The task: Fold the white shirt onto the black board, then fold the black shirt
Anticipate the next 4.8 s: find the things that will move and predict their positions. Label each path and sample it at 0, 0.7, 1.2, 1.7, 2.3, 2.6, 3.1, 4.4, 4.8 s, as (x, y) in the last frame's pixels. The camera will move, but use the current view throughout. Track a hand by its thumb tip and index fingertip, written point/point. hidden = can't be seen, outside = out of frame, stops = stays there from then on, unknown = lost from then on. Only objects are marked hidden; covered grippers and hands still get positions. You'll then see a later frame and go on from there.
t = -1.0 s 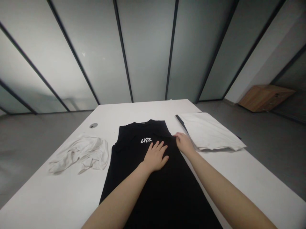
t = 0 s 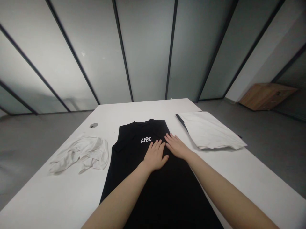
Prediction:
black sleeveless printed shirt: (153, 173) (152, 172) (151, 174) (149, 175) (151, 167) (151, 159) stops
left hand: (168, 156)/(165, 144) (163, 151)/(156, 141) (159, 156)/(153, 145) (134, 153)/(127, 144) (137, 139)/(131, 134) (138, 133)/(131, 128) (127, 131)/(124, 129) (130, 136)/(127, 132) (132, 137)/(127, 131)
right hand: (166, 144)/(163, 136) (167, 142)/(162, 134) (163, 151)/(162, 141) (155, 154)/(159, 141) (153, 138)/(158, 130) (153, 132)/(157, 125) (165, 127)/(162, 125) (160, 133)/(163, 127) (160, 133)/(162, 127)

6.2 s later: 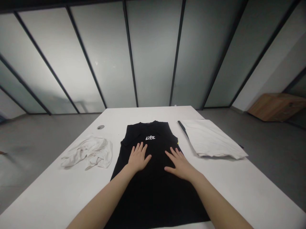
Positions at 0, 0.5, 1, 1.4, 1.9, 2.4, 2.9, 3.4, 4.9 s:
black sleeveless printed shirt: (153, 167) (152, 164) (150, 149) (151, 156) (151, 156) (151, 157) (150, 167) (149, 167) (145, 167)
left hand: (150, 155)/(146, 145) (152, 154)/(147, 144) (146, 141)/(144, 136) (137, 156)/(135, 148) (145, 168)/(145, 155) (171, 174)/(168, 158) (178, 179)/(175, 176) (180, 142)/(177, 136) (149, 138)/(151, 136)
right hand: (165, 168)/(165, 152) (155, 162)/(158, 150) (153, 151)/(156, 140) (171, 167)/(172, 153) (182, 167)/(180, 155) (184, 172)/(188, 176) (190, 194)/(194, 192) (194, 210)/(181, 192) (159, 226)/(154, 224)

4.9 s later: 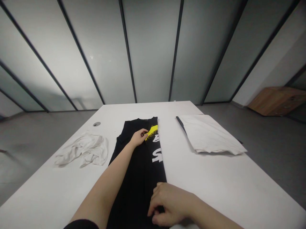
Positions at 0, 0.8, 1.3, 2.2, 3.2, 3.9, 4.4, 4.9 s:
black sleeveless printed shirt: (141, 164) (141, 165) (141, 165) (140, 165) (140, 165) (140, 164) (139, 157) (139, 152)
left hand: (146, 135)/(148, 132) (144, 136)/(148, 133) (145, 134)/(148, 134) (152, 132)/(148, 132) (147, 138)/(145, 133) (152, 151)/(150, 142) (151, 143)/(150, 135) (149, 136)/(149, 133)
right hand: (154, 223)/(149, 221) (150, 220)/(146, 220) (154, 211)/(150, 215) (154, 219)/(152, 222) (152, 227)/(146, 213) outside/(140, 192) (151, 187)/(144, 173) (150, 182)/(149, 181)

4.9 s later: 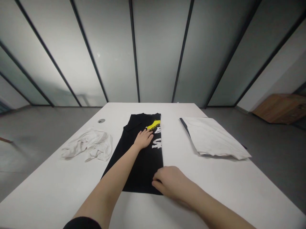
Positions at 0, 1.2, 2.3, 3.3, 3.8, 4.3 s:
black sleeveless printed shirt: (142, 150) (141, 151) (132, 170) (133, 168) stops
left hand: (152, 135)/(152, 133) (150, 133)/(151, 133) (159, 168)/(160, 154) (164, 170)/(159, 155) (161, 167)/(155, 153) (156, 174)/(151, 158)
right hand: (153, 180)/(152, 179) (158, 162)/(153, 170) (160, 155)/(159, 146) (163, 131)/(169, 126) (163, 135)/(164, 129) (154, 144)/(158, 136)

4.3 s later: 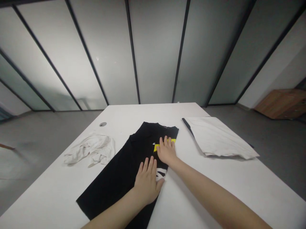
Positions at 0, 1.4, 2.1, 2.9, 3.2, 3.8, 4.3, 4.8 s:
black sleeveless printed shirt: (136, 170) (148, 156) (149, 155) (156, 129) (155, 130) (158, 146) (160, 152) (159, 155)
left hand: (163, 178)/(156, 160) (151, 189)/(153, 182) (145, 169)/(141, 175) (143, 162)/(146, 156) (142, 159)/(143, 151) (146, 164)/(148, 160) (147, 172)/(144, 177) (137, 164)/(141, 165)
right hand: (158, 146)/(161, 138) (158, 132)/(161, 132) (147, 165)/(152, 150) (157, 132)/(159, 125) (157, 136)/(158, 127) (165, 166)/(159, 154) (161, 171)/(164, 175) (147, 203)/(142, 195)

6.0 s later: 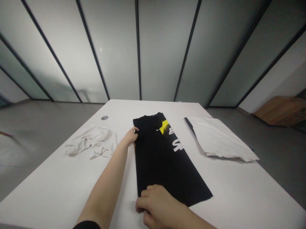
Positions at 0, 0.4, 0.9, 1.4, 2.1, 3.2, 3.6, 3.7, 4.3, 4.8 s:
black sleeveless printed shirt: (162, 155) (152, 155) (153, 153) (155, 152) (156, 151) (159, 145) stops
left hand: (135, 135)/(137, 130) (125, 137)/(128, 135) (134, 127)/(135, 128) (136, 129)/(138, 126) (144, 132)/(146, 130) (152, 139)/(150, 135) (154, 140)/(149, 132) (154, 140)/(149, 132) (153, 140)/(147, 132) (154, 140)/(145, 132)
right hand: (144, 218)/(139, 213) outside/(145, 223) (166, 200)/(153, 197) (172, 188)/(164, 187) (171, 184)/(168, 183) (154, 176)/(153, 160) (160, 179)/(156, 167) (164, 177)/(161, 175) (158, 167)/(155, 169) (166, 174)/(167, 178)

